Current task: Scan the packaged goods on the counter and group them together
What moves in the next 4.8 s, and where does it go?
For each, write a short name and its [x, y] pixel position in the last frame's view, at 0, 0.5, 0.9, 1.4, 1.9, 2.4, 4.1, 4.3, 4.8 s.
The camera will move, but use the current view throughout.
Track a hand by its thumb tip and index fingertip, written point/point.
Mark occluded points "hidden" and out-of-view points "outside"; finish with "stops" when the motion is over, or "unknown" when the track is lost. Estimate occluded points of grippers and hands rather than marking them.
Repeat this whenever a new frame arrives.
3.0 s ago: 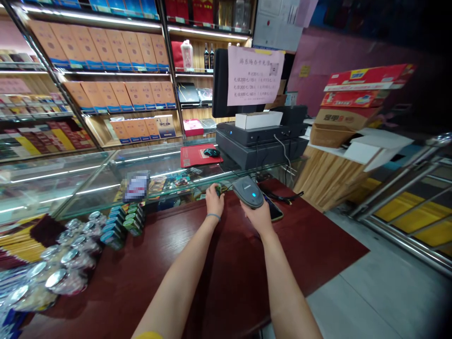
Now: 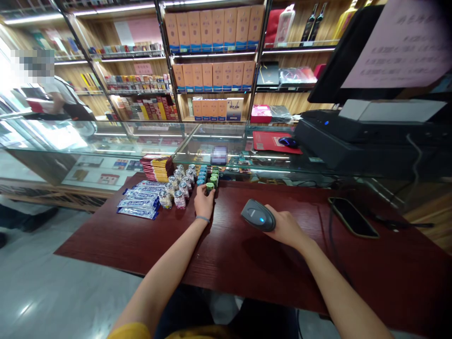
gray handheld barcode scanner: [258, 216] [259, 215] [259, 215] [265, 209] [287, 197] [286, 200] hidden [293, 195] [341, 189]
small green box: [210, 187] [211, 187] [211, 187] [212, 185] [212, 185] [212, 185] [226, 196] [238, 197] [283, 180]
left hand: [214, 190]/[208, 186] [216, 191]/[209, 185] [219, 192]/[210, 180] [212, 190]/[209, 182] [217, 194]/[220, 192] [212, 191]/[211, 179] [223, 192]/[222, 185] [237, 195]/[234, 189] [285, 183]/[281, 176]

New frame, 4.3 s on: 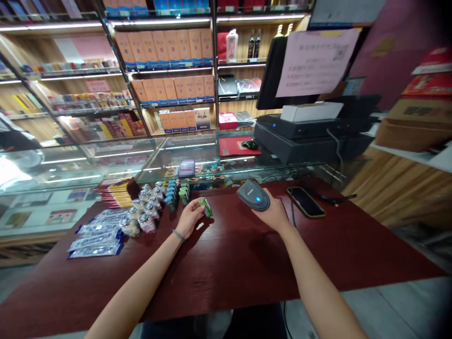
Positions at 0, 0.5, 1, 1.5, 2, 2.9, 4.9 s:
gray handheld barcode scanner: [254, 195] [289, 182] [295, 183] [296, 183] [295, 183] [269, 189] [231, 222]
small green box: [206, 207] [247, 182] [256, 179] [257, 178] [256, 178] hidden hidden
small green box: [184, 196] [184, 196] [184, 196] [184, 196] [184, 196] [184, 196] [191, 205]
left hand: [206, 206]/[204, 199] [249, 184]/[246, 178] [259, 179]/[255, 176] [259, 180]/[256, 175] [257, 182]/[255, 177] [224, 194]/[219, 189] [188, 200]/[189, 192]
right hand: [251, 207]/[255, 197] [281, 190]/[288, 185] [284, 189]/[292, 186] [283, 189]/[290, 186] [283, 189]/[289, 186] [256, 200]/[261, 193] [238, 228]/[233, 213]

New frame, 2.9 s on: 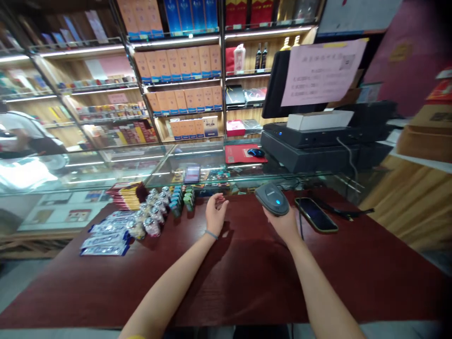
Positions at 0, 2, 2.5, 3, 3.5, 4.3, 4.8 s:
gray handheld barcode scanner: [273, 199] [232, 230] [250, 219] [269, 207] [288, 195] hidden hidden
small green box: [188, 202] [194, 211] [196, 213] [198, 210] [231, 202] [264, 191] [263, 189]
left hand: [227, 202]/[222, 196] [191, 206]/[193, 198] [193, 207]/[196, 199] [197, 210]/[196, 203] [233, 204]/[229, 199] [267, 192]/[264, 189] [267, 192]/[263, 188]
right hand: [260, 209]/[265, 202] [240, 237]/[235, 221] unknown

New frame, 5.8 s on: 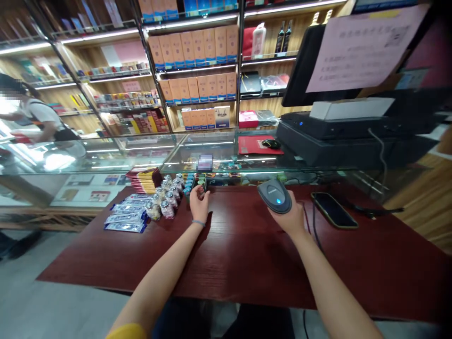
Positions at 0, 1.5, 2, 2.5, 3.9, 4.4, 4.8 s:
gray handheld barcode scanner: [275, 196] [250, 215] [254, 211] [258, 207] [337, 188] [326, 188] [317, 189]
small green box: [201, 185] [211, 193] [211, 193] [213, 193] [279, 185] stops
left hand: [209, 191]/[203, 186] [209, 188]/[208, 181] [210, 187]/[210, 181] [214, 192]/[212, 187] [283, 188]/[280, 183] [282, 187]/[278, 182] [282, 189]/[276, 180]
right hand: [269, 203]/[277, 196] [256, 221]/[252, 207] unknown

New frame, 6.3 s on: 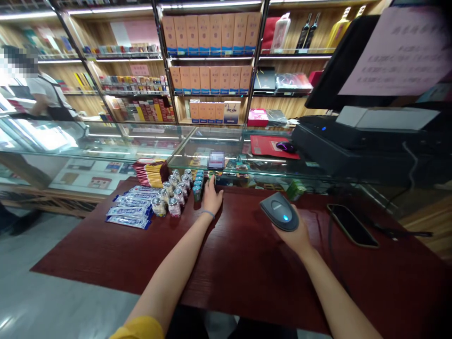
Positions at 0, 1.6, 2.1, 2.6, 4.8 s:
gray handheld barcode scanner: [280, 212] hidden [282, 209] [346, 199] [318, 201]
small green box: [211, 177] [226, 192] [229, 191] [259, 193] hidden
left hand: [221, 191]/[215, 176] [224, 185]/[225, 180] [230, 192]/[225, 184] [261, 197]/[255, 190] [242, 187]/[235, 182]

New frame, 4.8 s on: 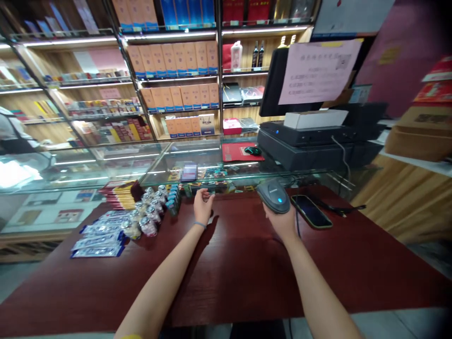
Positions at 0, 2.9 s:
gray handheld barcode scanner: [273, 196] [261, 201]
small green box: [188, 190] [203, 203]
left hand: [214, 195]/[207, 190] [203, 202]/[201, 194]
right hand: [262, 204]/[270, 203] [255, 210]/[261, 200]

